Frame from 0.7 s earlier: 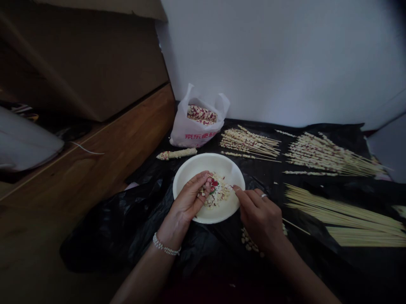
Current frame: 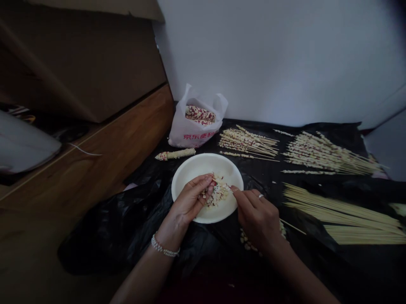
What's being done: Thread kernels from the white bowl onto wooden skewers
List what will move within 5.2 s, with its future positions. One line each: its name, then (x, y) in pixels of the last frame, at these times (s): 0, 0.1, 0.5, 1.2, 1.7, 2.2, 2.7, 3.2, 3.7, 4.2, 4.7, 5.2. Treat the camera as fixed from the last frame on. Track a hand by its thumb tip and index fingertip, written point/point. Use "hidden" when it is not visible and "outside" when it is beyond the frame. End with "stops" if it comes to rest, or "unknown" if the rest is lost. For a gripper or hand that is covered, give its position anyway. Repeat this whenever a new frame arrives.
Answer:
handful of corn kernels: (206, 192) (207, 196) (200, 186) (203, 188) stops
left hand: (211, 179)/(212, 176) (215, 182)/(215, 180) (200, 173)/(208, 170) (206, 179)/(206, 169) (208, 178)/(208, 172) (207, 177)/(207, 172) (209, 184)/(208, 171) (205, 178)/(206, 170) stops

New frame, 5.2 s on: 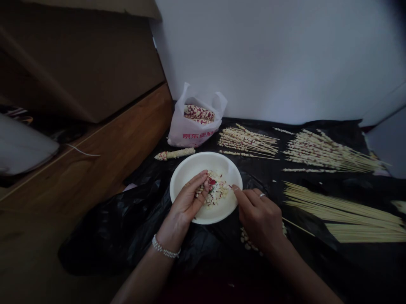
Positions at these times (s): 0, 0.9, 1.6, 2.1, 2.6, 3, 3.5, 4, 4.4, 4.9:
handful of corn kernels: (201, 190) (203, 191) (205, 191) (205, 191) (204, 191) (209, 194) (208, 191) stops
left hand: (207, 178)/(205, 172) (210, 176)/(209, 174) (211, 177)/(212, 176) (212, 177)/(213, 175) (211, 177)/(211, 174) (218, 182)/(216, 180) (215, 188)/(213, 174) (214, 183)/(212, 173) (210, 177)/(209, 171) (210, 179)/(209, 172)

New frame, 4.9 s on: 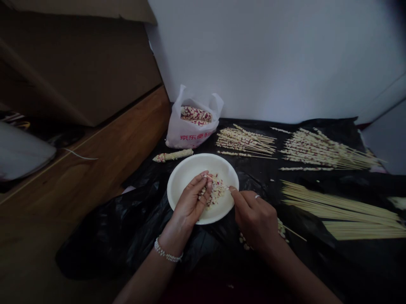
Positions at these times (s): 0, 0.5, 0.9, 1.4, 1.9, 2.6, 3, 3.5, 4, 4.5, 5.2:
wooden skewer with kernels: (228, 187) (229, 188) (228, 188) (228, 188) (228, 188) (228, 189) (227, 188) (227, 189) (227, 196) (229, 191) (230, 190)
left hand: (208, 180)/(206, 173) (207, 178)/(207, 171) (206, 177)/(206, 172) (204, 177)/(204, 173) (206, 177)/(206, 174) (208, 178)/(205, 175) (216, 183)/(214, 180) (212, 187)/(209, 173) (201, 179)/(198, 172) (206, 181)/(204, 172) (207, 178)/(206, 173)
right hand: (237, 198)/(230, 189) (239, 199)/(231, 189) (238, 199)/(230, 189) (238, 199)/(230, 190) (237, 200)/(230, 190) (238, 200)/(230, 191) (236, 200)/(229, 191) (236, 199)/(229, 191) (234, 203)/(232, 208) (236, 199)/(232, 199) (238, 199)/(233, 199)

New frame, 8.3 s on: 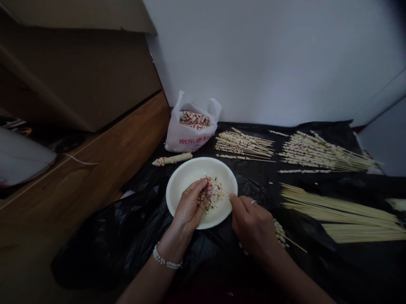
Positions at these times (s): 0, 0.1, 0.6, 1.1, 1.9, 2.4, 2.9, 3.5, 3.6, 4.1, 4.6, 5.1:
left hand: (207, 181)/(208, 179) (208, 181)/(209, 179) (209, 181)/(210, 179) (209, 182)/(208, 178) (209, 182)/(211, 179) (203, 183)/(204, 177) (211, 191)/(207, 176) (207, 185)/(206, 175) stops

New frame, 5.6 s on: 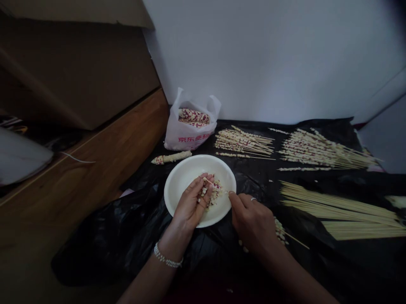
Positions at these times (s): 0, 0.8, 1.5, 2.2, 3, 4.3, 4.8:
wooden skewer with kernels: (227, 193) (227, 192) (227, 192) (236, 194) (234, 193) (237, 184) (230, 187)
handful of corn kernels: (202, 193) (202, 193) (203, 193) (192, 185) (192, 185) (204, 189) (205, 192)
left hand: (205, 181)/(205, 175) (204, 180)/(202, 173) (207, 180)/(207, 176) (194, 173)/(192, 167) (191, 173)/(191, 168) (207, 176)/(208, 173) (208, 180)/(207, 172)
right hand: (236, 201)/(229, 195) (237, 202)/(230, 195) (237, 202)/(229, 195) (232, 196)/(237, 182) (238, 198)/(239, 210) (239, 192)/(238, 173) (240, 195)/(230, 190)

